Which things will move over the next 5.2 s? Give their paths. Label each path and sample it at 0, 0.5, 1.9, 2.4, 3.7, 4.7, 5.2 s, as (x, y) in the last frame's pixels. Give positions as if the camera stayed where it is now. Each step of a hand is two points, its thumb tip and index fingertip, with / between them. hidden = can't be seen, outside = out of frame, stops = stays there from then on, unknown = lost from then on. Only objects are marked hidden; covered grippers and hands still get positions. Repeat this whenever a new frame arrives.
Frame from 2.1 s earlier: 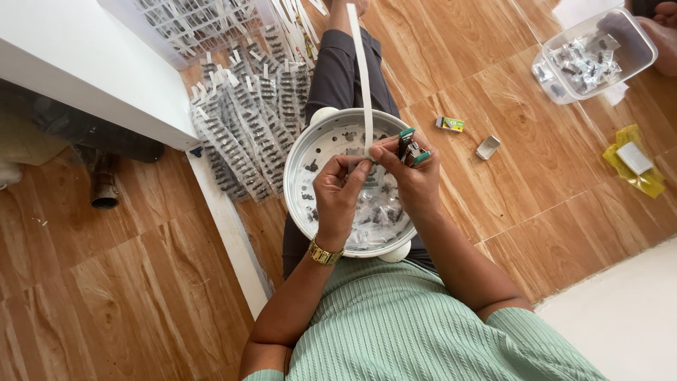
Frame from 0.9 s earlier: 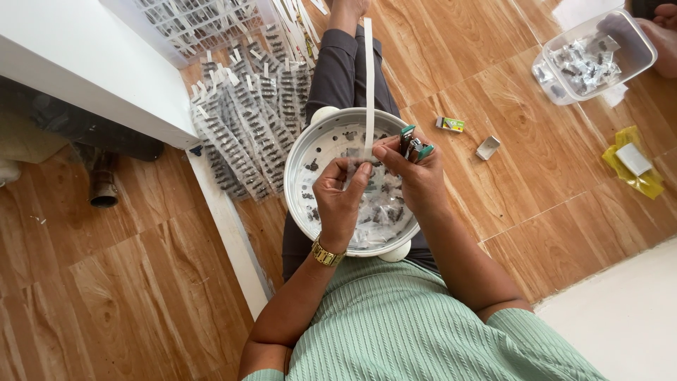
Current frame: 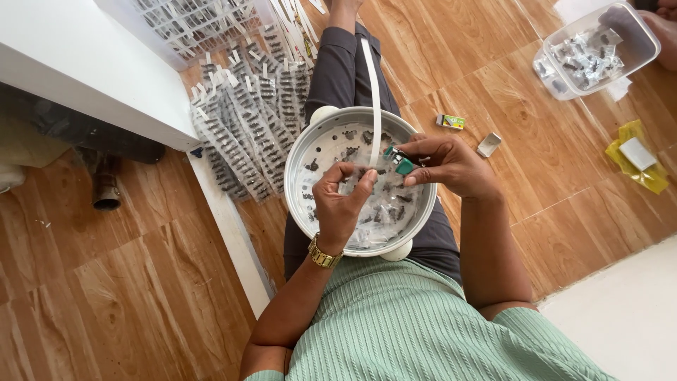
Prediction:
small green stapler: (404, 161) (397, 170) (398, 174) (377, 179) (402, 143) (364, 206) (412, 165)
long white cardboard strip: (377, 104) (405, 80) (384, 84) (357, 90) (309, 101) (313, 117) (325, 80)
small clear packet of dark bits: hidden hidden hidden hidden (376, 164) (348, 158) (359, 165)
left hand: (375, 171)/(369, 173) (383, 179)/(376, 177) (382, 186)/(363, 147) (364, 164)/(363, 165) (325, 161)/(337, 153) (341, 161)/(342, 170) (355, 165)/(355, 161)
right hand: (400, 185)/(389, 155) (386, 193)/(382, 166) (383, 197)/(381, 175) (365, 198)/(361, 175) (374, 155)/(375, 151) (351, 189)/(346, 169) (368, 167)/(369, 159)

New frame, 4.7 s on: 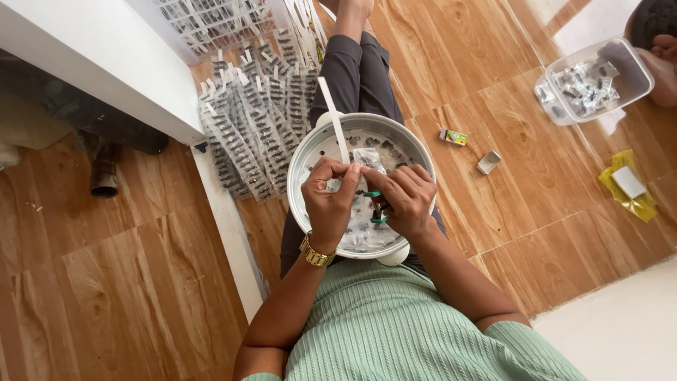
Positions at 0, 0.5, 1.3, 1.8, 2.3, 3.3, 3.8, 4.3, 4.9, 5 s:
small green stapler: (379, 208) (427, 173) (422, 161) (432, 151) (426, 159) (425, 160) (396, 170) (424, 143) (422, 143) (420, 147)
long white cardboard strip: (335, 120) (352, 85) (359, 91) (399, 76) (390, 78) (354, 102) (364, 98) (387, 76) stops
small clear packet of dark bits: (366, 161) (376, 169) (369, 169) (378, 162) (378, 164) (377, 171) (367, 176) (375, 159) stops
left hand: (358, 164)/(358, 173) (374, 168)/(373, 165) (370, 170)/(362, 142) (393, 183)/(375, 147) (364, 163)/(375, 165) (368, 164)/(372, 165) (367, 153)/(373, 157) (391, 181)/(380, 152) (397, 181)/(382, 160) (385, 169)/(379, 158)
right hand: (368, 191)/(363, 172) (384, 171)/(385, 164) (376, 169)/(385, 163) (389, 156)/(394, 152) (386, 154)/(387, 153) (379, 167)/(387, 163) (368, 180)/(379, 175) (383, 148)/(391, 149) stops

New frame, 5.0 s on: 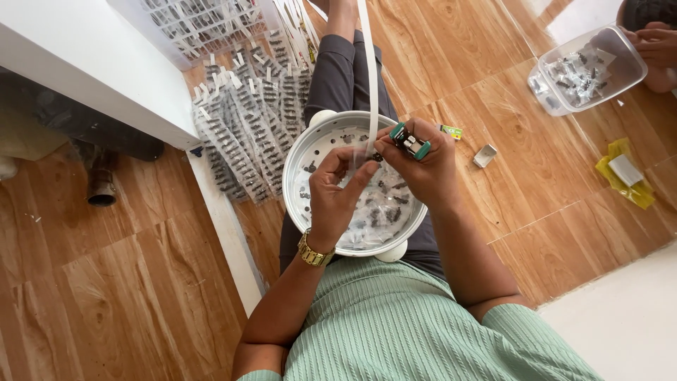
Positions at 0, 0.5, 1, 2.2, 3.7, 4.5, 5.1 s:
small green stapler: (409, 142) (408, 145) (406, 152) (395, 168) (376, 174) (369, 204) (361, 189)
long white cardboard strip: (372, 72) (375, 75) (367, 82) (407, 81) (360, 88) (289, 91) (283, 99)
small clear packet of dark bits: (366, 158) (364, 160) (356, 162) (365, 175) hidden (334, 168) (320, 165)
left hand: (375, 165)/(369, 155) (370, 163)/(367, 162) (362, 165)/(359, 163) (375, 177)/(370, 174) (358, 157)/(358, 154) (311, 147)/(317, 145) (301, 150)/(283, 126)
right hand: (372, 144)/(381, 144) (373, 148)/(381, 148) (413, 152)/(393, 151) (389, 183)/(383, 164) (372, 185)/(365, 167) (361, 222)/(378, 212) (355, 203)/(365, 191)

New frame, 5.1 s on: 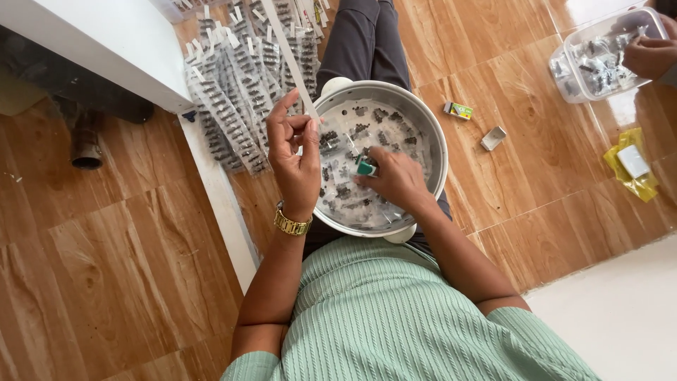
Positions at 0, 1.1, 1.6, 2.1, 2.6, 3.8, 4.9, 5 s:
small green stapler: (367, 167) (456, 126) (454, 131) (448, 130) (441, 132) (450, 108) (425, 150) (423, 150)
long white cardboard strip: (292, 61) (373, 44) (385, 43) (408, 37) (414, 53) (416, 65) (433, 68) (435, 68)
small clear packet of dark bits: hidden (399, 136) (395, 142) (380, 138) (378, 141) (390, 142) (389, 152) (390, 152)
left hand: (309, 122)/(290, 93) (391, 143)/(389, 130) (391, 142)/(393, 134) (384, 145)/(362, 110) (388, 146)/(369, 111) (399, 145)/(397, 144) (403, 157)/(397, 154) (406, 157)/(399, 154)
right hand: (360, 181)/(371, 169) (413, 133)/(410, 126) (399, 144)/(405, 137) (391, 137)/(402, 132) (388, 138)/(399, 136) (434, 121)/(423, 108) (415, 176)/(411, 138) (414, 176)/(412, 137)

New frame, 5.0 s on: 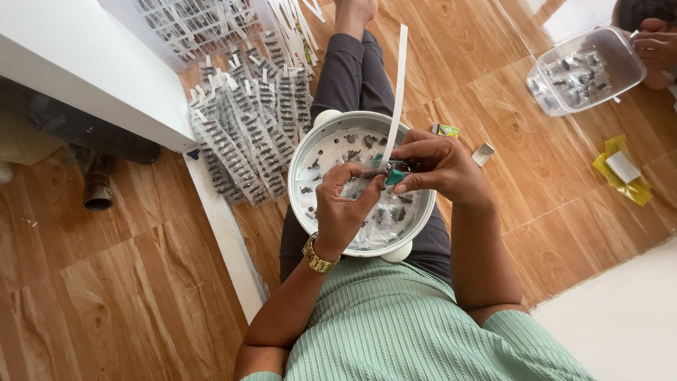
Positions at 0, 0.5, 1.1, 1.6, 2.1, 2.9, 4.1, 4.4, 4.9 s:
small green stapler: (400, 169) (401, 167) (392, 170) (389, 140) (368, 203) (415, 147) (403, 155) stops
long white cardboard strip: (400, 97) (420, 85) (406, 94) (349, 117) (325, 92) (343, 99) (368, 93) stops
small clear packet of dark bits: hidden hidden hidden hidden hidden (375, 167) (357, 168) (357, 169) (361, 172)
left hand: (383, 176)/(377, 174) (386, 187)/(373, 160) (381, 177)/(365, 154) (361, 169)/(345, 143) (329, 163)/(322, 143) (351, 163)/(359, 159) (369, 174)/(347, 146) (360, 170)/(347, 148) (384, 184)/(354, 149)
right hand: (393, 193)/(389, 158) (388, 191)/(389, 162) (382, 190)/(383, 166) (382, 162)/(382, 137) (373, 213)/(375, 205) (382, 161)/(388, 159) (369, 164)/(377, 160) (367, 169)/(375, 164) (372, 163)/(378, 165)

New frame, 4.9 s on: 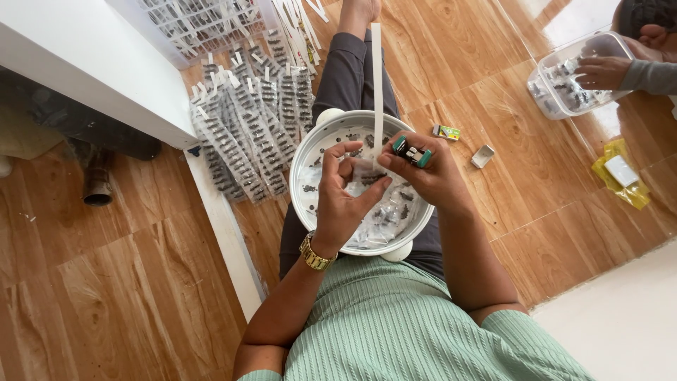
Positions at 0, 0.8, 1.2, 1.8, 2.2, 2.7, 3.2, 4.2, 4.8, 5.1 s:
small green stapler: (411, 151) (414, 157) (449, 133) (422, 149) (410, 155) (409, 167) (408, 168) (401, 166) (376, 169) (360, 169)
long white cardboard strip: (378, 93) (405, 90) (391, 71) (390, 84) (395, 88) (422, 90) (432, 95) (421, 102) (321, 92) (296, 93)
left hand: (389, 182)/(360, 146) (379, 171)/(378, 173) (377, 157)/(376, 155) (378, 159)/(374, 160) (382, 165)/(377, 166) (390, 174)/(384, 170) (391, 179)/(384, 170) (384, 178)/(366, 140) (328, 159)/(313, 141) (313, 160)/(295, 140)
right hand: (377, 161)/(383, 162) (384, 158)/(389, 158) (422, 135)/(416, 129) (420, 170)/(417, 140) (407, 175)/(404, 143) (402, 187)/(403, 156) (397, 185)/(402, 164) (384, 183)/(392, 163) (367, 186)/(375, 171) (357, 181)/(356, 155)

